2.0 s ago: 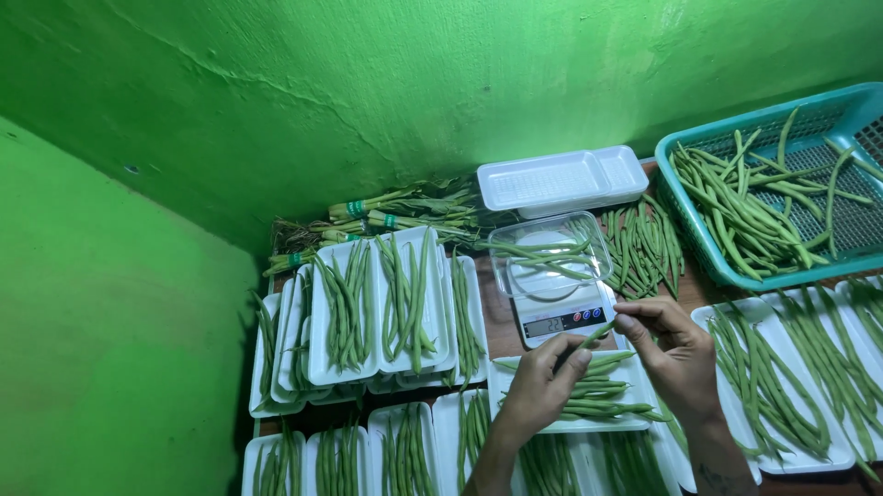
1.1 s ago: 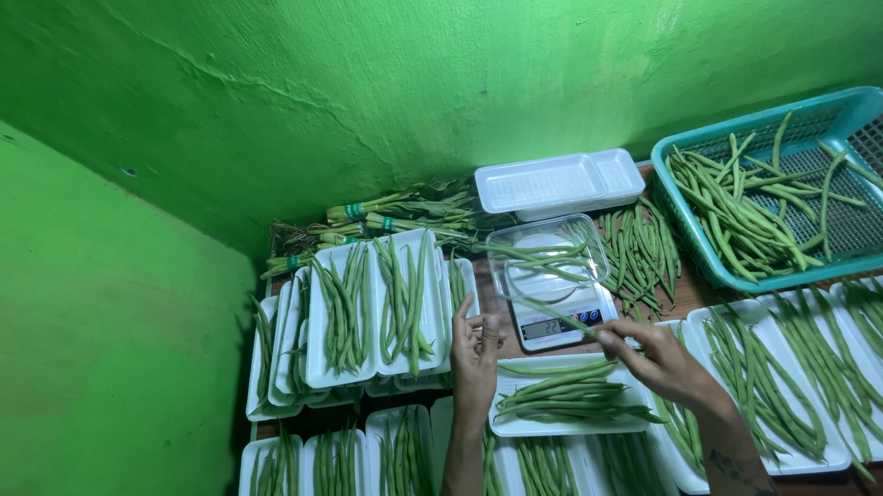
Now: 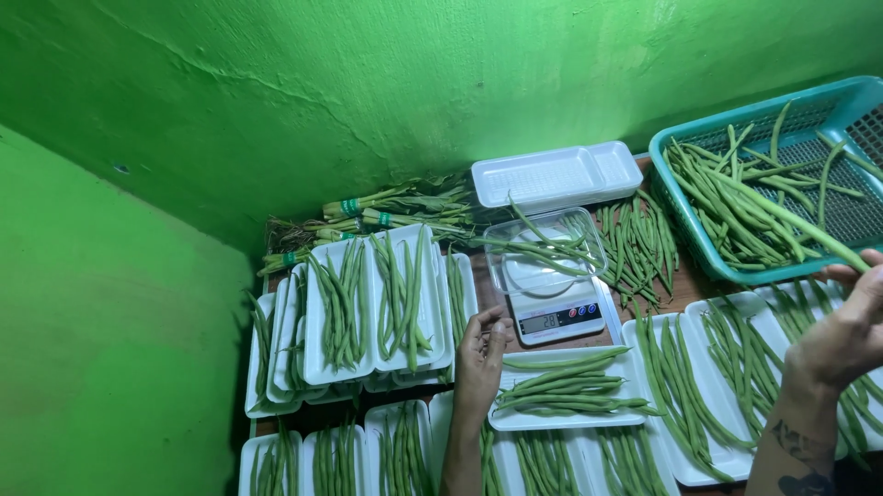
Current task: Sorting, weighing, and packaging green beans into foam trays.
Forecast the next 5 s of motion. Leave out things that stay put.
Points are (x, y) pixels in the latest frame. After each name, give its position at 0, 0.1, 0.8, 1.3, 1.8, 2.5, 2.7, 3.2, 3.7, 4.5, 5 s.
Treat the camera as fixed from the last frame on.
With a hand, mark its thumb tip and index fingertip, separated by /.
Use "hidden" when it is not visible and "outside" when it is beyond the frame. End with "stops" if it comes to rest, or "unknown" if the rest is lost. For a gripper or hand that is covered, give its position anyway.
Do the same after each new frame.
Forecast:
long green bean: (786, 216) (785, 211) (529, 314) (536, 257) stops
green bean: hidden hidden hidden hidden hidden hidden hidden (806, 240) (591, 325) (561, 251) (561, 251)
left hand: (501, 325)/(504, 308) (505, 325)/(508, 309) (529, 320)/(530, 306) (493, 314)/(474, 288) (489, 318)/(482, 297) (492, 318)/(489, 299) (495, 319)/(492, 300) (500, 318)/(502, 303) (589, 345)/(592, 333) (501, 321)/(487, 294) (507, 321)/(502, 297)
right hand: outside/(870, 258) outside/(879, 263) (613, 323)/(592, 320) (597, 289)/(590, 276) (690, 290)/(688, 274) (746, 267)/(737, 251) (730, 234)/(713, 231) (792, 231)/(788, 224) (610, 305)/(589, 298) (623, 272)/(627, 246) (708, 298)/(705, 284)

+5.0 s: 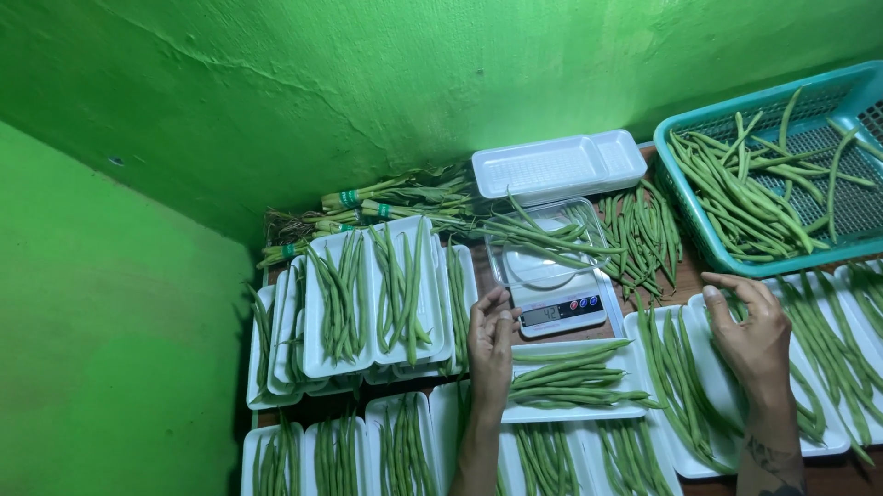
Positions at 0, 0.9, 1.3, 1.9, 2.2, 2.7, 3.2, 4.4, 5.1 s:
thin green bean: hidden (766, 207) (574, 303) (558, 238) (553, 239) hidden hidden hidden hidden
green bean: hidden hidden hidden hidden hidden hidden hidden (804, 206) (557, 315)
left hand: (506, 314)/(502, 289) (511, 314)/(512, 294) (586, 336)/(583, 316) (493, 313)/(503, 306) (484, 316)/(494, 308) (487, 315)/(496, 308) (498, 316)/(507, 308) (503, 318)/(511, 311) (552, 298)/(559, 289)
right hand: (710, 291)/(708, 277) (764, 216)/(775, 212) (599, 341)/(587, 338) (581, 262)/(580, 227) (636, 305)/(635, 283) (672, 304)/(670, 285) (722, 236)/(732, 226) (828, 233)/(841, 232) (635, 301)/(619, 299)

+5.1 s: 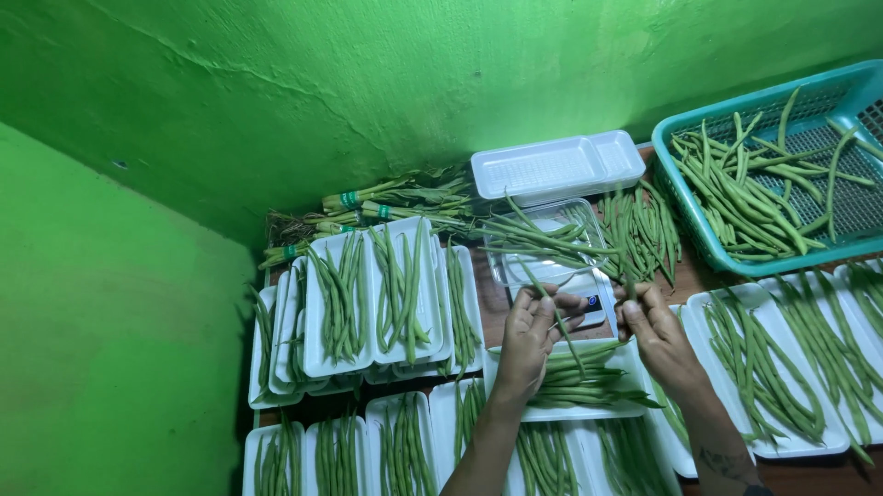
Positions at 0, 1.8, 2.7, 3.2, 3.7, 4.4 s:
bunch of green beans: hidden (547, 243) (536, 191) (690, 207) (546, 293) (551, 312)
white foam tray: (533, 167) (533, 167) (533, 167) (530, 162) (569, 305) (557, 324)
left hand: (548, 297)/(556, 288) (477, 322)/(496, 325) (445, 185)/(433, 179) (474, 179)/(474, 171) (505, 290)/(509, 268) (542, 303)/(513, 281)
right hand: (631, 300)/(615, 298) (769, 193)/(865, 148) (551, 224)/(551, 202) (687, 241)/(700, 232) (543, 347)/(555, 299) (598, 305)/(592, 279)

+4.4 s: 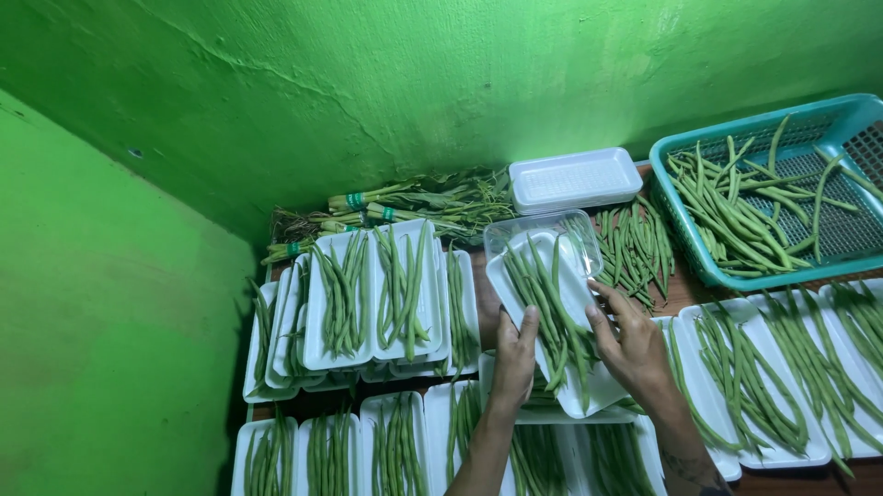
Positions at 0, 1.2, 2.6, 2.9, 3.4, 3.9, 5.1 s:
bunch of green beans: (550, 314) (543, 306) (548, 320) (549, 320) (529, 313) (548, 320) (571, 461)
white foam tray: (556, 324) (553, 322) (558, 327) (558, 326) (534, 317) (554, 325) (579, 460)
left hand: (542, 305)/(514, 284) (530, 307)/(521, 287) (552, 317)/(525, 286) (556, 317)/(525, 282) (524, 303)/(484, 277) (528, 306)/(509, 280) (506, 316)/(510, 299)
right hand: (595, 310)/(591, 285) (563, 351)/(562, 308) (566, 298)/(579, 292) (564, 301)/(569, 293) (570, 347)/(561, 320) (588, 320)/(580, 303) (712, 246)/(708, 241)

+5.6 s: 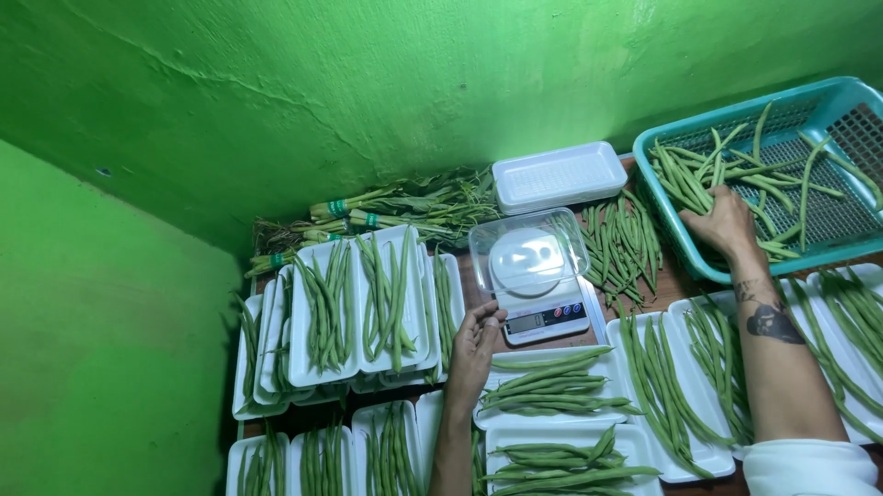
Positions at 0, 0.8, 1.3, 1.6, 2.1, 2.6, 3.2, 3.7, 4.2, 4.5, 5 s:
slender green bean: hidden (847, 153) (573, 306) (588, 300) (551, 308) (623, 249) (533, 248) stops
long green bean: hidden hidden (554, 345) (552, 329) (526, 326) (480, 322) (501, 348) (559, 321) (579, 307) (588, 312) (537, 251)
dark green bean: hidden hidden (549, 359) (545, 350) (523, 370) (463, 317) (487, 319) (506, 329) (494, 318) (506, 321) (491, 346)
left hand: (494, 320)/(497, 302) (497, 320)/(502, 303) (548, 328)/(579, 326) (552, 336)/(564, 343) (540, 335)/(544, 336) (486, 330)/(493, 323) (493, 325)/(510, 327) (527, 338)/(534, 335) (527, 329)/(530, 317) (538, 334)/(539, 322) (485, 320)/(500, 311)
right hand: (681, 215)/(711, 192) (821, 134)/(822, 142) (548, 317)/(542, 307) (568, 297)/(569, 289) (551, 299)/(552, 300) (678, 235)/(684, 246) (579, 299)/(577, 286) (595, 294)/(586, 294) (632, 296)/(621, 298) (597, 315)/(590, 299) (573, 281)/(574, 279)

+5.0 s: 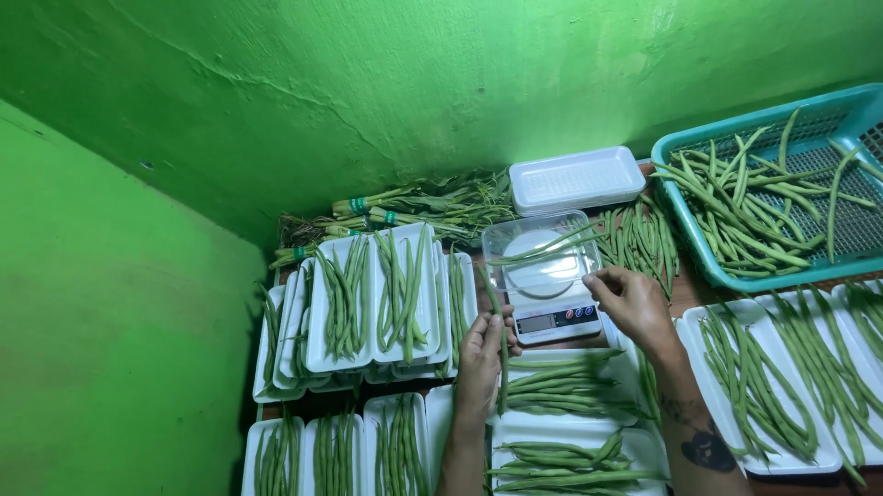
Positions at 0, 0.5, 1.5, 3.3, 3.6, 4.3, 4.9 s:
dark green bean: (502, 342) (553, 360) (634, 297) (561, 238) stops
handful of green beans: hidden hidden (731, 208) (798, 159) (731, 196) (740, 188) (732, 208)
left hand: (497, 316)/(512, 308) (562, 314)/(577, 323) (551, 337)/(567, 359) (540, 330)/(541, 312) (540, 333)/(541, 314) (543, 338)/(544, 318) (550, 340)/(549, 319)
right hand: (586, 282)/(588, 279) (570, 310)/(560, 302) (561, 338)/(553, 332) (783, 169)/(800, 153) (706, 219)/(741, 203) (727, 216)/(768, 170) (738, 225)/(760, 196)

